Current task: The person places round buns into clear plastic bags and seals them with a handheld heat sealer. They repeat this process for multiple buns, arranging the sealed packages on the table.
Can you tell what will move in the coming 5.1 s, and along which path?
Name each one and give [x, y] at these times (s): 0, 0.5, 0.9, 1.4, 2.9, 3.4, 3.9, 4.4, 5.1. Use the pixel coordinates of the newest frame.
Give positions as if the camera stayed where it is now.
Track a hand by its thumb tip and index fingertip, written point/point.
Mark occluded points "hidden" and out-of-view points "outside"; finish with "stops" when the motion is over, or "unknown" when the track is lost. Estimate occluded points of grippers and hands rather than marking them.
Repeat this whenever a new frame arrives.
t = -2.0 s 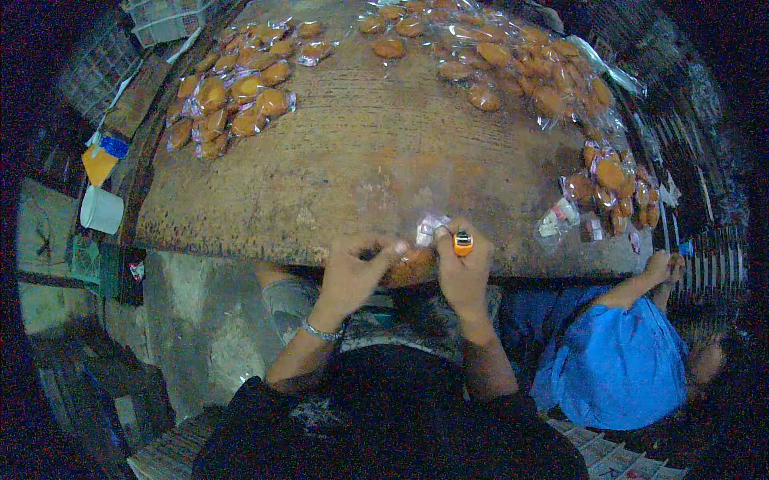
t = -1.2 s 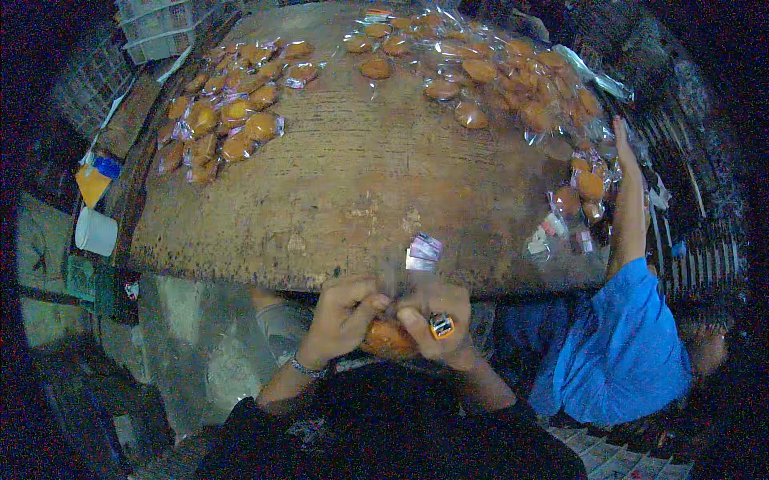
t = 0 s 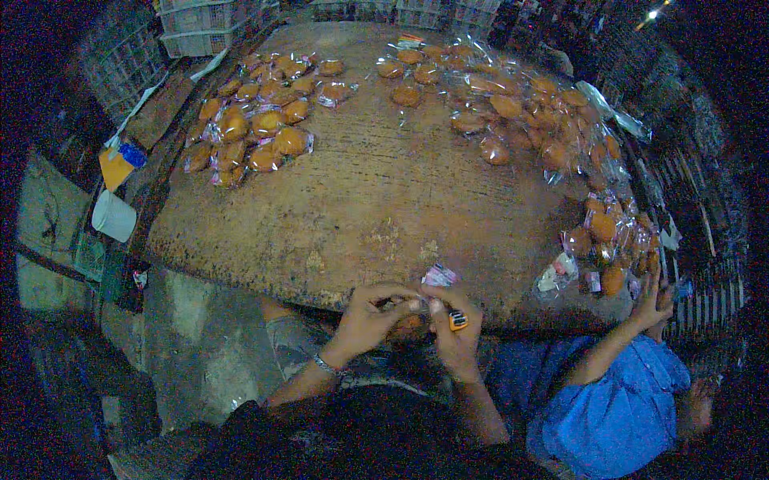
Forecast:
orange handheld sealer: [458, 320] [426, 316] [457, 278] [466, 280] [402, 145] [452, 127] [509, 247] [447, 304] [413, 336]
round bun in clear bag: [408, 324] [393, 319] [392, 303] [397, 309] [322, 229] [320, 229] [318, 219] stops
round bun in clear bag: [406, 96] [406, 96] [406, 96] [406, 96] [406, 96] [407, 171] [400, 361] [408, 326] [388, 338]
small pink paper label: hidden hidden [431, 282] [433, 282] [311, 209] [308, 198] stops
left hand: [413, 307]/[413, 297] [403, 290]/[399, 294] [393, 285]/[393, 281] [396, 287]/[399, 281] [323, 218]/[312, 202] [343, 224]/[334, 207] [394, 363]/[409, 331] [412, 305]/[407, 290] [391, 295]/[395, 292]
right hand: [430, 305]/[426, 294] [411, 304]/[414, 294] [438, 274]/[449, 271] [445, 275]/[449, 270] [397, 149]/[403, 137] [432, 141]/[427, 122] [477, 265]/[472, 254] [431, 292]/[433, 293] [396, 323]/[406, 318]

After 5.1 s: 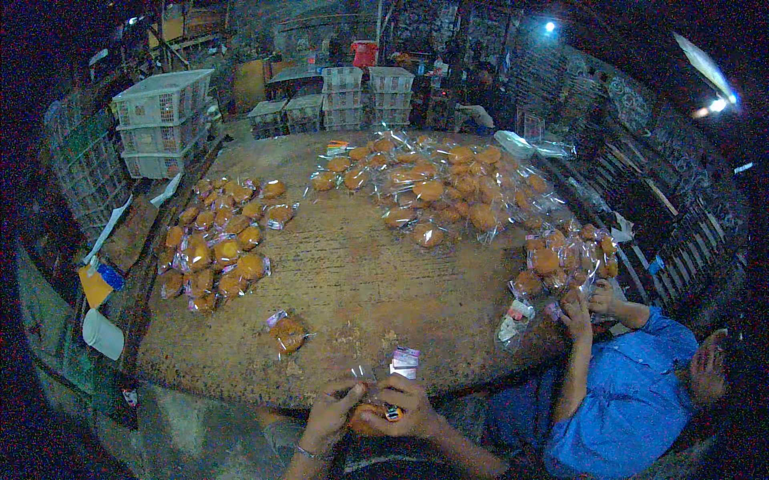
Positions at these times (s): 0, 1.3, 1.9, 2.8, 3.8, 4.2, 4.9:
orange handheld sealer: [392, 413] [410, 384] [411, 389] [403, 401] [402, 385] [404, 385] [427, 368]
round bun in clear bag: [368, 419] [374, 401] [380, 404] [376, 405] [380, 407] [377, 407] [393, 394]
small pink paper label: hidden hidden hidden [401, 369] [377, 377] [377, 381] hidden
left hand: [360, 384]/[364, 381] [368, 385]/[364, 377] [381, 391]/[378, 382] [375, 387]/[371, 386] [372, 387]/[371, 382] [372, 384]/[374, 378] [386, 387]/[378, 382]
right hand: [374, 406]/[381, 400] [383, 380]/[387, 374] [392, 381]/[388, 371] [387, 391]/[388, 384] [387, 380]/[391, 375] [382, 387]/[387, 386] [422, 351]/[409, 365]

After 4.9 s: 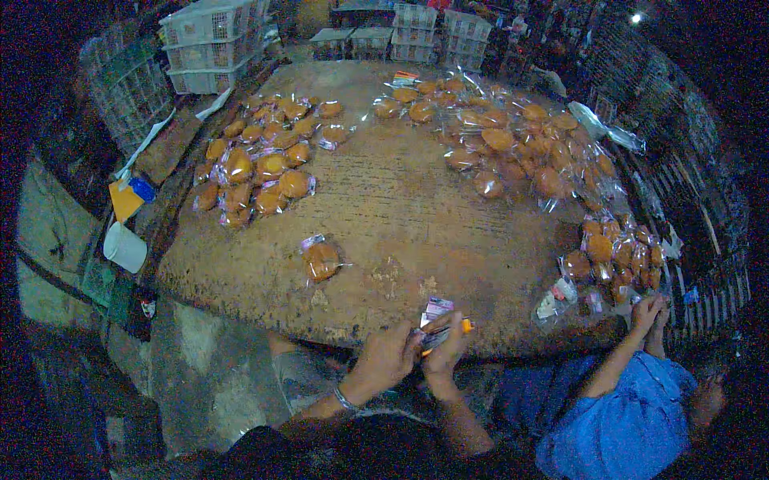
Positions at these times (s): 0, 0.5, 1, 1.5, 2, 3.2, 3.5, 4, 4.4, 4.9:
orange handheld sealer: [461, 328] [463, 335] [485, 334] [503, 323] [492, 322] [482, 337] [478, 355] [484, 332] [464, 318] [480, 332]
round bun in clear bag: [321, 260] [321, 260] [317, 261] [306, 234] [258, 188] hidden hidden hidden hidden hidden
round bun in clear bag: [421, 348] [430, 345] [278, 173] hidden hidden hidden hidden hidden hidden hidden
round bun in clear bag: [387, 108] [387, 108] [387, 108] [387, 108] [387, 108] [387, 108] [391, 105] [388, 144] [454, 302] [416, 346]
small pink paper label: [312, 241] [312, 241] [312, 241] [295, 220] hidden hidden hidden hidden hidden hidden
left hand: [414, 339]/[407, 331] [422, 359]/[417, 346] [314, 269]/[319, 259] [330, 255]/[319, 233] [298, 187]/[282, 178] [345, 167]/[343, 150] [387, 129]/[378, 110] [381, 122]/[371, 120] [419, 231]/[418, 250] [424, 335]/[423, 317]
right hand: [462, 308]/[443, 320] [455, 319]/[440, 337] [481, 318]/[475, 326] [493, 312]/[495, 317] [476, 312]/[479, 319] [466, 326]/[467, 330] [469, 342]/[475, 344] [473, 322]/[472, 325] [432, 310]/[465, 287] [447, 325]/[454, 317]

